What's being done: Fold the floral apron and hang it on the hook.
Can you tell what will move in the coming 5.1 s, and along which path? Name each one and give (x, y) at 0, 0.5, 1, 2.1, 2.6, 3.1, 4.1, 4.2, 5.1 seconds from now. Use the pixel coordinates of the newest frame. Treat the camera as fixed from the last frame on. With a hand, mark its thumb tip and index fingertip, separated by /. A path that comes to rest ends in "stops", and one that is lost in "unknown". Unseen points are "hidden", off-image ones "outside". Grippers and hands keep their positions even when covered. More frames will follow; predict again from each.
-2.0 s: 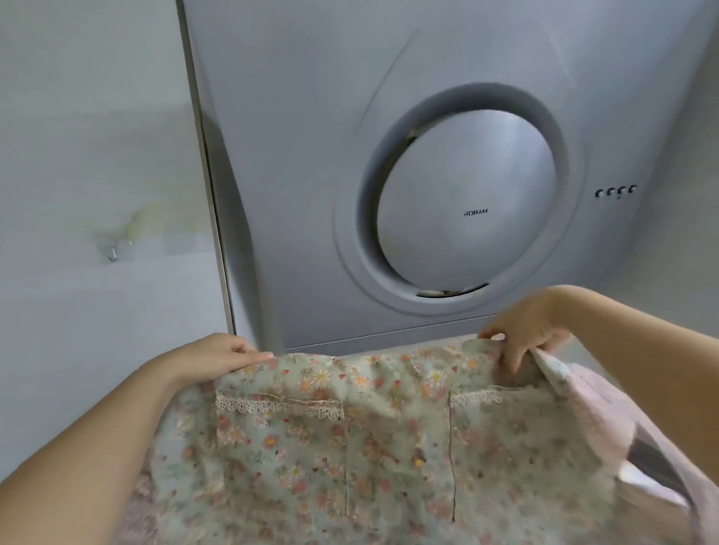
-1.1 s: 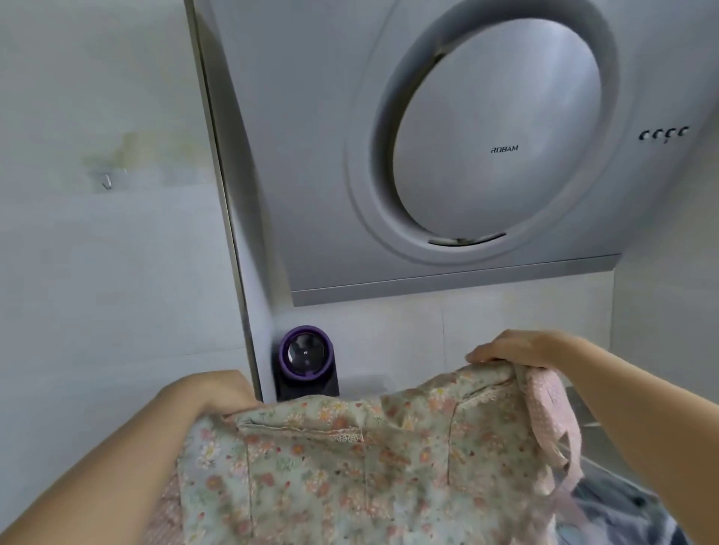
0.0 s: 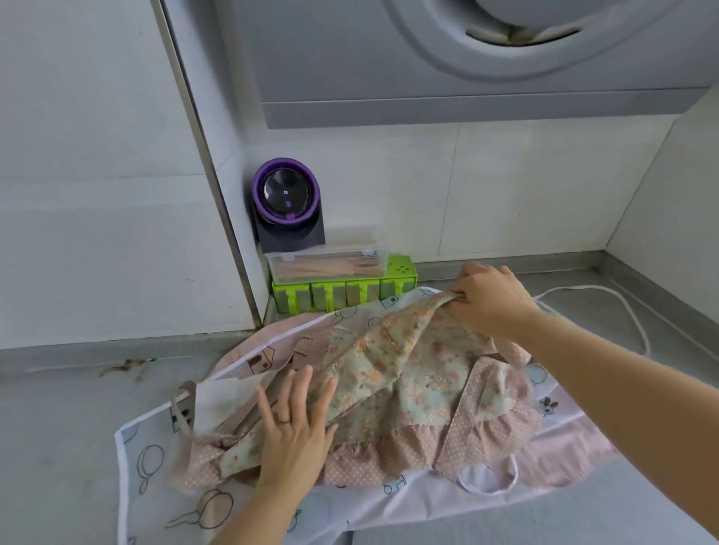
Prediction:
green floral apron with pink trim: (388, 393) (419, 368) (319, 255) (364, 265) (366, 251) (376, 238) (398, 264) (422, 275) (436, 339)
left hand: (332, 437)/(325, 367) (299, 304)/(297, 272) (196, 20)/(198, 54) (214, 90)/(174, 107) (141, 10)/(152, 63) (216, 85)/(183, 98) (143, 162)/(185, 179) (108, 141)/(157, 160) (173, 166)/(180, 220)
right hand: (442, 295)/(451, 301) (488, 220)/(503, 241) (527, 166)/(512, 171) (534, 174)/(568, 173) (501, 127)/(455, 183) (587, 50)/(593, 69) (656, 170)/(622, 175) (718, 141)/(677, 151) (706, 166)/(676, 186)

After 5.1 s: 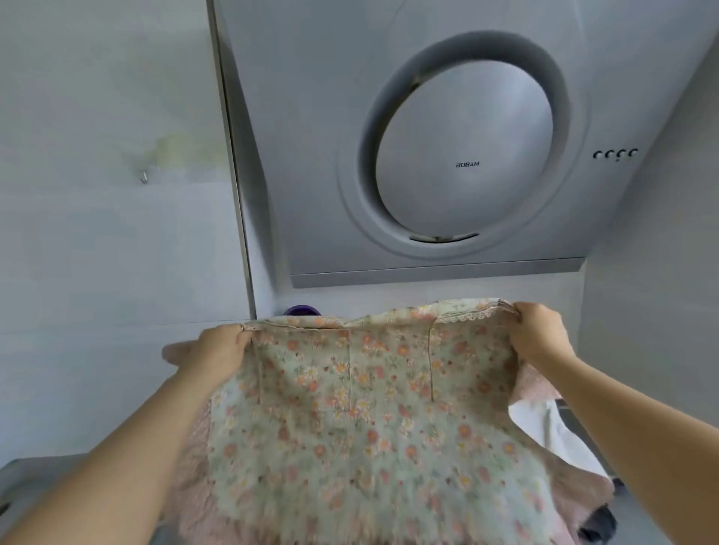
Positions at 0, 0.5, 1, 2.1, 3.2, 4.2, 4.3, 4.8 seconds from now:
green floral apron with pink trim: (376, 421) (375, 420) outside outside outside outside outside outside
left hand: (243, 323)/(240, 349) (209, 462)/(230, 422) outside (287, 507)/(280, 517) (372, 520)/(370, 510) (406, 538)/(394, 516) outside/(380, 529) outside
right hand: (519, 318)/(511, 328) (529, 394)/(516, 379) outside (487, 512)/(497, 522) (429, 481)/(432, 473) (417, 539)/(417, 512) outside/(414, 542) outside/(408, 540)

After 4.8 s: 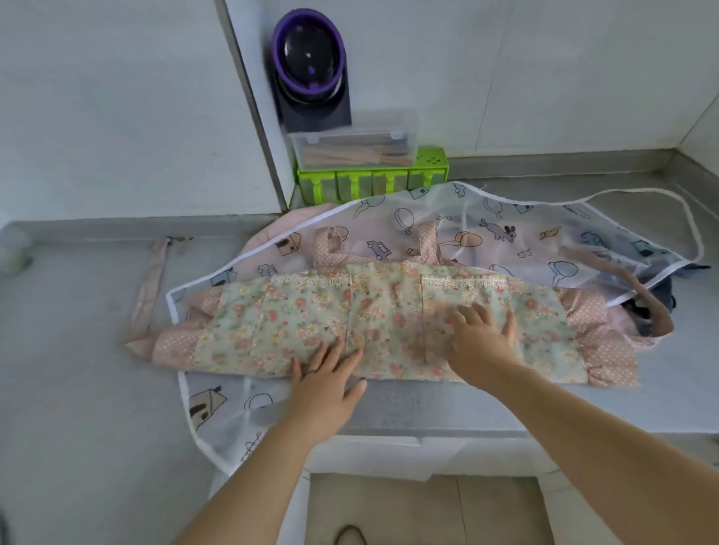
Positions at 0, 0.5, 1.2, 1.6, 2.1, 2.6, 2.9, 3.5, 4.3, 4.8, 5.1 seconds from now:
green floral apron with pink trim: (382, 324) (380, 316) (379, 314) (375, 308) (371, 311) (360, 311) (370, 312) (376, 317) (368, 324) (382, 322) (385, 324)
left hand: (365, 373)/(362, 344) (165, 339)/(163, 333) (160, 322)/(161, 330) (166, 307)/(145, 298) (143, 330)/(139, 301) (209, 288)/(234, 284) (287, 366)/(285, 318) (283, 361)/(326, 323) (276, 305)/(278, 309) (362, 319)/(372, 306) (368, 345)/(369, 307)
right hand: (448, 340)/(442, 309) (293, 359)/(296, 312) (294, 372)/(305, 318) (295, 371)/(303, 317) (292, 368)/(303, 316) (279, 362)/(295, 313) (291, 377)/(297, 317) (439, 376)/(408, 315) (443, 302)/(443, 312) (446, 299)/(457, 307) (459, 293)/(473, 305)

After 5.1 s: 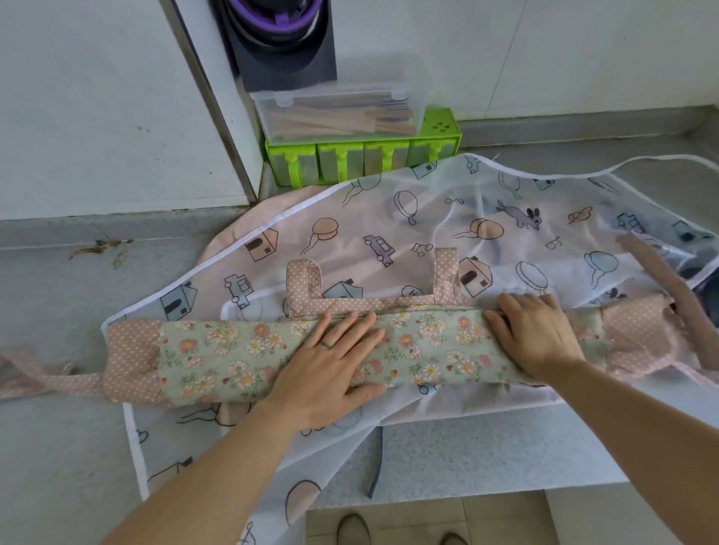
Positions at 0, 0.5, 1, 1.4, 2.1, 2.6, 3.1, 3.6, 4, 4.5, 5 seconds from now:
green floral apron with pink trim: (399, 348) (392, 350) (373, 351) (366, 352) (392, 338) (374, 217) outside hidden hidden hidden hidden
left hand: (382, 383)/(377, 328) (387, 389)/(373, 326) (306, 397)/(296, 338) (284, 400)/(228, 333) (381, 373)/(365, 328) (366, 234)/(385, 166) unknown
right hand: (489, 307)/(503, 317) (402, 399)/(387, 346) (424, 364)/(396, 324) (429, 367)/(397, 327) (415, 365)/(402, 328) (364, 241)/(373, 165) unknown

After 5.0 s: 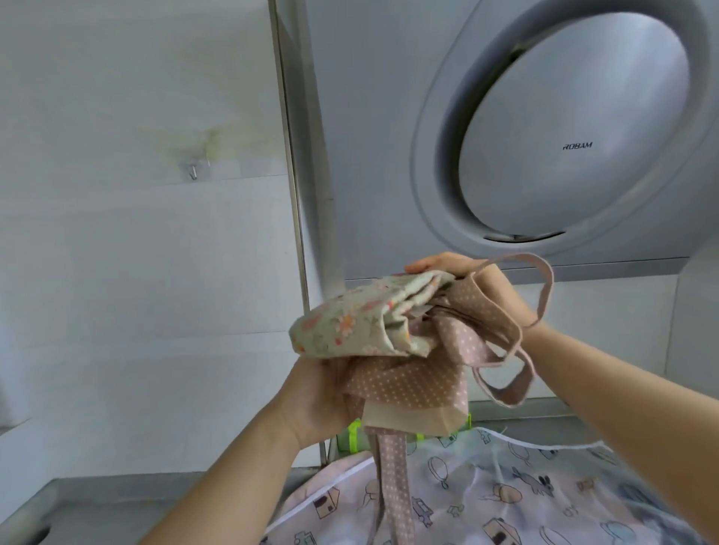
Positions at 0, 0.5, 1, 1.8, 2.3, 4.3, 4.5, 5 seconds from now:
green floral apron with pink trim: (393, 337) (406, 346) (385, 319) (399, 313) (351, 297) hidden (356, 293) (342, 292)
left hand: (367, 336)/(394, 345) (389, 362)/(402, 345) (374, 327)/(370, 297) (399, 318)/(411, 305) (344, 304)/(345, 294) unknown
right hand: (414, 261)/(400, 287) (426, 295)/(415, 288) (486, 239)/(422, 303) (396, 279)/(387, 281) (401, 330)/(416, 354) unknown

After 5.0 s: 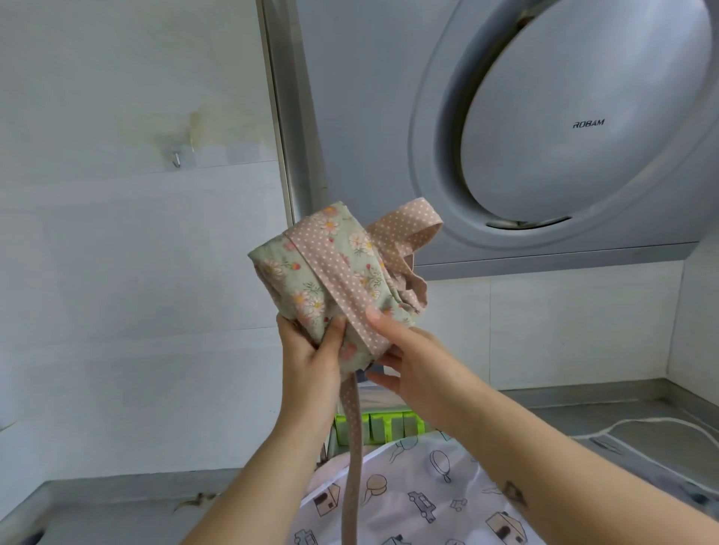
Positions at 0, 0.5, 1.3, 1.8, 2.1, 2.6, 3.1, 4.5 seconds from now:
green floral apron with pink trim: (337, 287) (377, 287) (398, 314) (376, 357) (372, 367) (364, 382) (362, 383) (349, 322)
left hand: (345, 307)/(315, 284) (404, 389)/(411, 376) (347, 353)/(338, 356) (344, 347)/(331, 330) (337, 354)/(324, 324) (368, 338)/(336, 332) (334, 350)/(313, 344) (339, 351)/(357, 349)
right hand: (353, 324)/(345, 325) (391, 303)/(391, 300) (419, 316)/(429, 315) (396, 355)/(407, 349) (390, 367)/(415, 362) (395, 371)/(405, 354) (404, 372)/(411, 358) (378, 327)/(375, 306)

